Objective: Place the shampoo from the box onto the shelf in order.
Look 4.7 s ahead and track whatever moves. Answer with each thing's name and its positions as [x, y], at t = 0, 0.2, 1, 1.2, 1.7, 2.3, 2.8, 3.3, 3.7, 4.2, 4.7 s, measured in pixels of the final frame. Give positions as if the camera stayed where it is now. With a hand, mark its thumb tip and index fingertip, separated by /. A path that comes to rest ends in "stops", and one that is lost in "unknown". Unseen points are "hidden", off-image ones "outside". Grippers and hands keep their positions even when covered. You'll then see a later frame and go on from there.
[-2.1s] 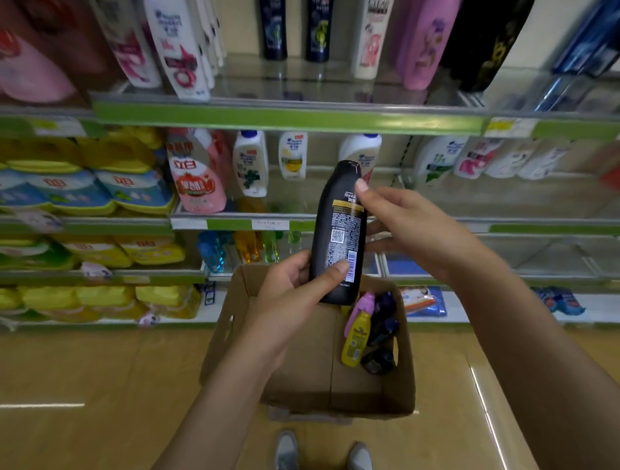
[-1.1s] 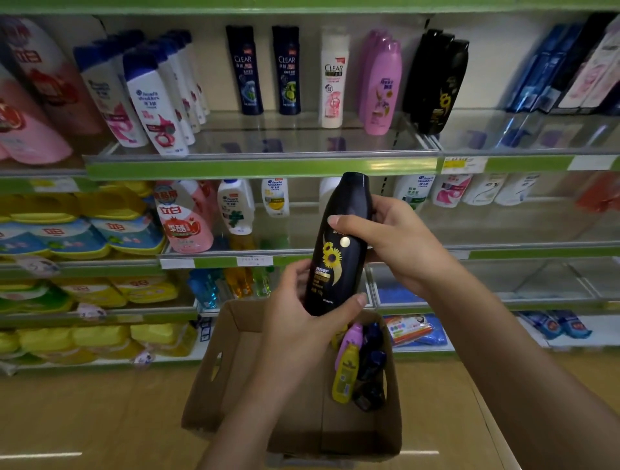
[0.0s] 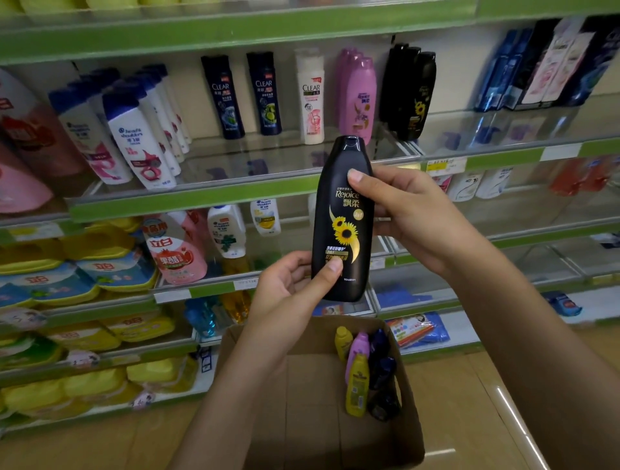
black sunflower shampoo bottle: [343, 220] [362, 216] [439, 111] [433, 102] [419, 110] [417, 107] [418, 107] [421, 105] [422, 117] stops
left hand: [341, 263]/[336, 252] [359, 254]/[357, 247] [447, 140]/[437, 132] [439, 131]/[434, 122] [423, 138]/[413, 128] [420, 134]/[409, 127] [421, 135]/[409, 126] [417, 137]/[401, 127] [411, 131]/[397, 122] [334, 253]/[326, 241] [303, 354]/[297, 339]
right hand: [350, 180]/[335, 188] [372, 175]/[356, 184] [460, 80]/[446, 79] [453, 75]/[444, 71] [437, 93]/[433, 80] [434, 91]/[431, 77] [434, 90]/[430, 79] [445, 85]/[440, 82] [453, 96]/[452, 91] [374, 221]/[371, 217] [351, 310]/[349, 309]

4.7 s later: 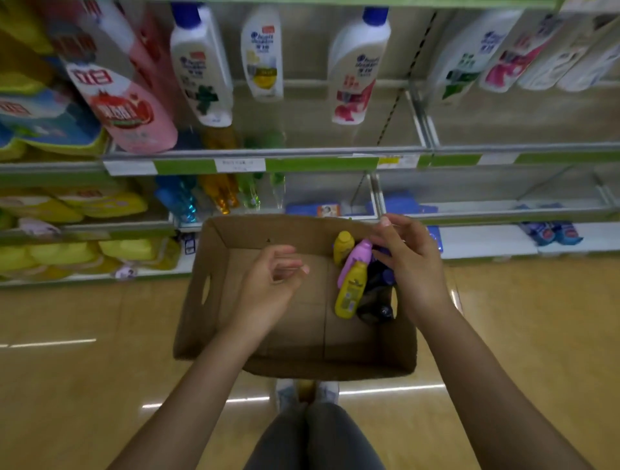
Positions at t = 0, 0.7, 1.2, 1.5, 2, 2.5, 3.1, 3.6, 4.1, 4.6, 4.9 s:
black sunflower shampoo bottle: [375, 312] [375, 312] [376, 311] [376, 299] [356, 243] [330, 217] [349, 193] [378, 155] [463, 118] outside outside
left hand: [307, 268]/[299, 247] [380, 313]/[380, 294] [382, 316]/[385, 300] [386, 299]/[381, 284] [365, 216]/[364, 221] [318, 157]/[333, 179] [399, 139]/[366, 162] [447, 110]/[385, 97] [527, 36]/[530, 12] outside outside
right hand: [383, 219]/[380, 217] [432, 273]/[428, 272] [428, 280]/[422, 279] [425, 271]/[417, 271] [383, 264]/[373, 259] [360, 269]/[337, 244] [330, 288]/[329, 228] [379, 256]/[348, 222] [437, 235]/[409, 194] outside outside

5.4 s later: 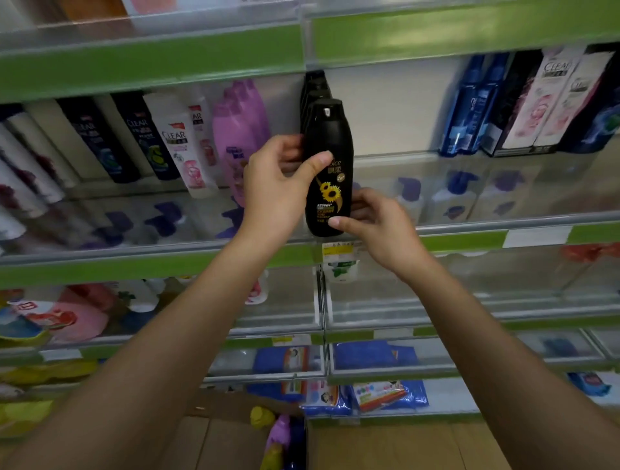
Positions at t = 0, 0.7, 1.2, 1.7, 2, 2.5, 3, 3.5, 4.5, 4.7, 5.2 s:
yellow shampoo bottle: [272, 458] [272, 458] [272, 458] [272, 458] [272, 458] [272, 458] [272, 458] [272, 458] outside [246, 464] [174, 468]
left hand: [326, 152]/[309, 139] [322, 162]/[311, 149] [322, 156]/[306, 144] [307, 167]/[285, 158] [255, 232]/[248, 220] [177, 396]/[176, 380] outside/[195, 460] outside/[251, 464] [261, 447]/[258, 440] [239, 437]/[245, 430] [145, 441]/[149, 444]
right hand: [330, 219]/[337, 201] [329, 221]/[336, 202] [328, 215]/[336, 198] [326, 217]/[350, 186] [330, 236]/[343, 210] [213, 388]/[218, 371] [237, 449]/[241, 437] outside outside outside outside

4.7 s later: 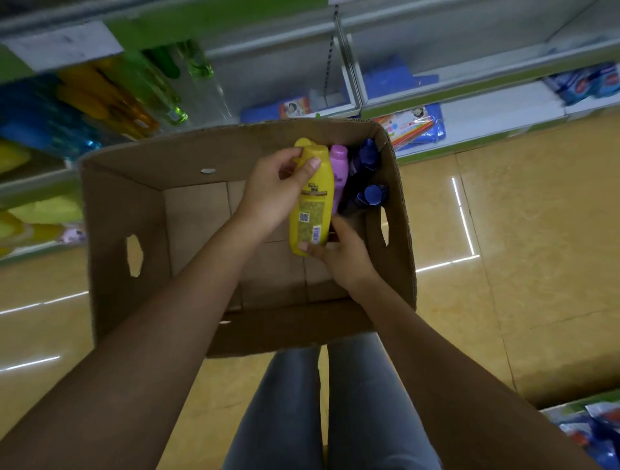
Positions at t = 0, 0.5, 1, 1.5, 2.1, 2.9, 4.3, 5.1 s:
yellow shampoo bottle: [312, 202] [242, 216] hidden hidden hidden hidden hidden hidden
left hand: [317, 158]/[315, 154] [209, 85]/[219, 105] unknown
right hand: [298, 244]/[307, 220] [253, 312]/[252, 252] unknown

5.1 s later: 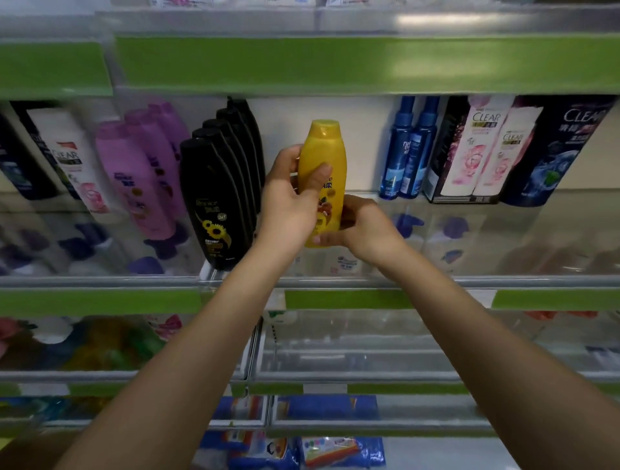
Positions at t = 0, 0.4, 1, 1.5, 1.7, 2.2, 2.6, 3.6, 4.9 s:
yellow shampoo bottle: [322, 184] [310, 163] [310, 146] [309, 143] [310, 144] [300, 131] stops
left hand: [323, 161]/[311, 150] [309, 147]/[297, 137] [310, 132]/[295, 129] [310, 131]/[292, 137] [310, 136]/[289, 140] [303, 215]/[288, 213] [111, 399]/[104, 389] outside outside/[147, 460]
right hand: [311, 241]/[316, 211] [303, 213]/[311, 195] [306, 197]/[318, 175] [307, 193]/[322, 186] [305, 193]/[323, 184] [316, 244]/[334, 229] [185, 392]/[198, 359] outside outside

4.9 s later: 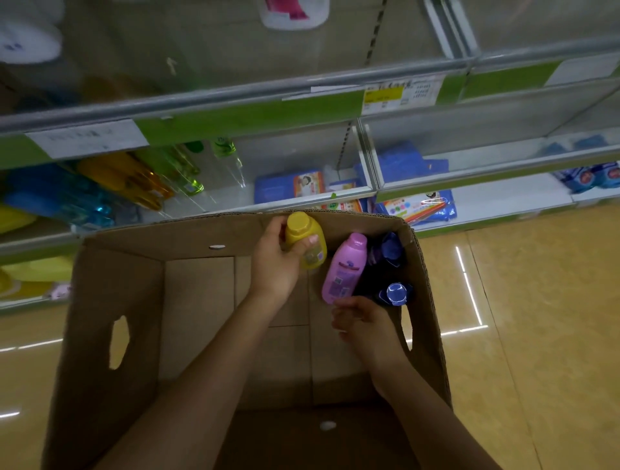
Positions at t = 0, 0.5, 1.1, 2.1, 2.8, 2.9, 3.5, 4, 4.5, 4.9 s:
yellow shampoo bottle: [306, 240] [217, 204] hidden hidden hidden hidden hidden hidden hidden hidden
left hand: [317, 236]/[303, 222] [211, 175]/[195, 145] unknown
right hand: [338, 315]/[332, 307] [314, 303]/[294, 287] unknown

